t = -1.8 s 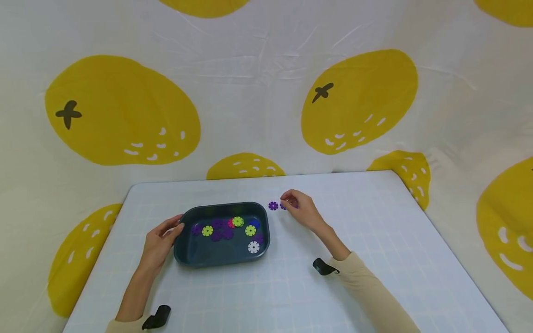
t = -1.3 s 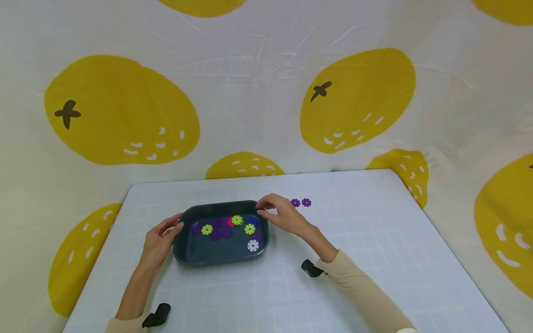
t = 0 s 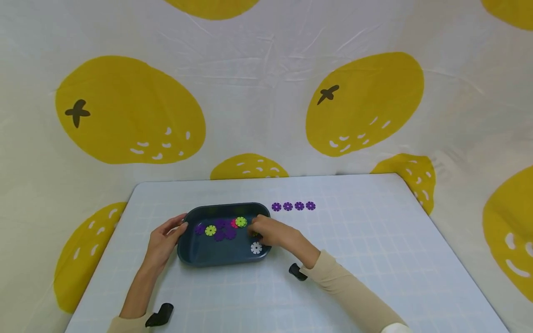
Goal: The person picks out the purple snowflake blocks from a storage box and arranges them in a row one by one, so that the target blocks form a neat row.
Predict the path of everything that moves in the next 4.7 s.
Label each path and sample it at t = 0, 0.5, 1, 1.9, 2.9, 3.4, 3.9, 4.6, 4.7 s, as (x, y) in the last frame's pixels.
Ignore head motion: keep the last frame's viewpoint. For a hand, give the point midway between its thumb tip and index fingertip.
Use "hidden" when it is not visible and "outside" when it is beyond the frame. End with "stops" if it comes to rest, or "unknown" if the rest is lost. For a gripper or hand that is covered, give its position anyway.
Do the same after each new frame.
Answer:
purple snowflake block: hidden hidden hidden (255, 221) (294, 202) (309, 199) (318, 201) (321, 204) (321, 204)
right hand: (252, 241) (254, 241) (256, 248) (254, 226) (294, 201) (310, 199) (321, 200) stops

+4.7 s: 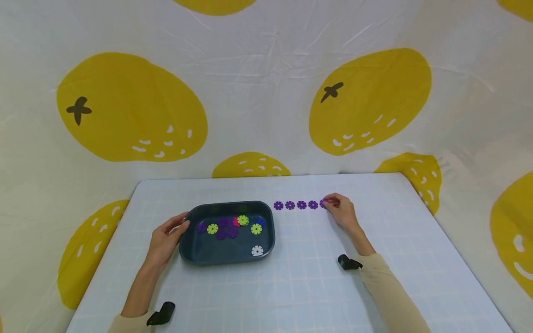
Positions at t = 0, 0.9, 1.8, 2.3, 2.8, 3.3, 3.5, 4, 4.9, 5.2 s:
right hand: (326, 201) (317, 197) (274, 197) (252, 208) (237, 219) (225, 228) (224, 230) (225, 235) (222, 236) (223, 228)

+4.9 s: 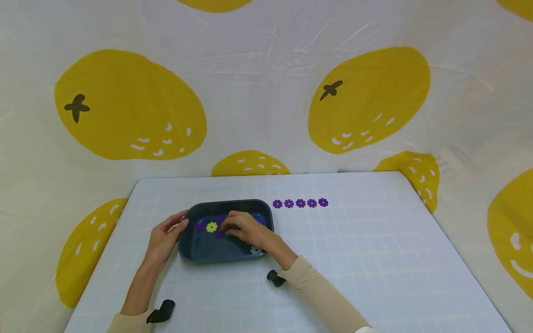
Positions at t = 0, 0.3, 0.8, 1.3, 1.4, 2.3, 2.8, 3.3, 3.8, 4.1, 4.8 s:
purple snowflake block: (227, 229) (226, 224) (242, 212) (261, 202) (265, 201) (301, 195) (320, 196) (332, 200) stops
right hand: (221, 234) (222, 226) (239, 214) (260, 202) (265, 201) (303, 194) (321, 196) (335, 198) stops

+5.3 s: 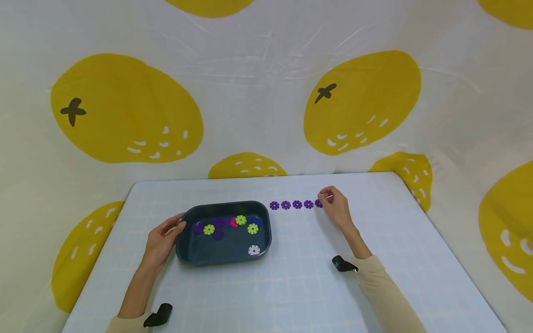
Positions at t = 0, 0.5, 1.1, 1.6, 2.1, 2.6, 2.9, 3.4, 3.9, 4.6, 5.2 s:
purple snowflake block: (217, 235) (217, 235) (217, 235) (217, 235) (217, 235) (217, 235) (217, 235) (217, 235) (218, 235) (219, 234) (234, 220)
right hand: (321, 195) (304, 191) (274, 192) (249, 200) (231, 210) (217, 224) (215, 229) (214, 237) (215, 242) (216, 238) (232, 221)

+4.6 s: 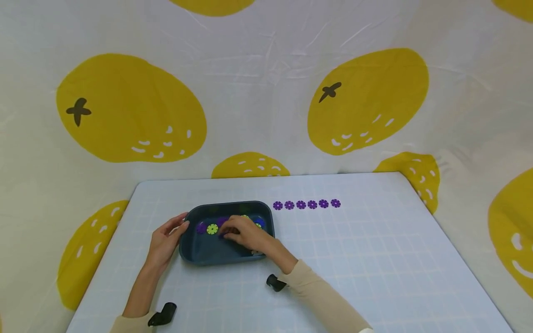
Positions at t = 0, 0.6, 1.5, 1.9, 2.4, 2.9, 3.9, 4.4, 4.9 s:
purple snowflake block: (222, 234) (237, 220) (269, 204) (284, 199) (305, 196) (324, 195) (347, 202) stops
right hand: (219, 238) (235, 222) (271, 203) (286, 200) (306, 196) (328, 194) (351, 200) stops

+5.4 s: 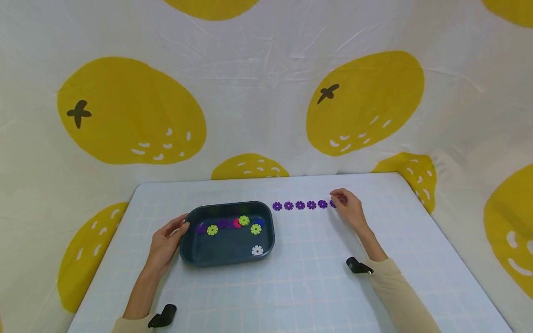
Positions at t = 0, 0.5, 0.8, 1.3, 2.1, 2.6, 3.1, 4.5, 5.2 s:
right hand: (333, 197) (315, 195) (299, 195) (273, 197) (239, 210) (226, 215) (222, 221) (219, 235) (229, 230)

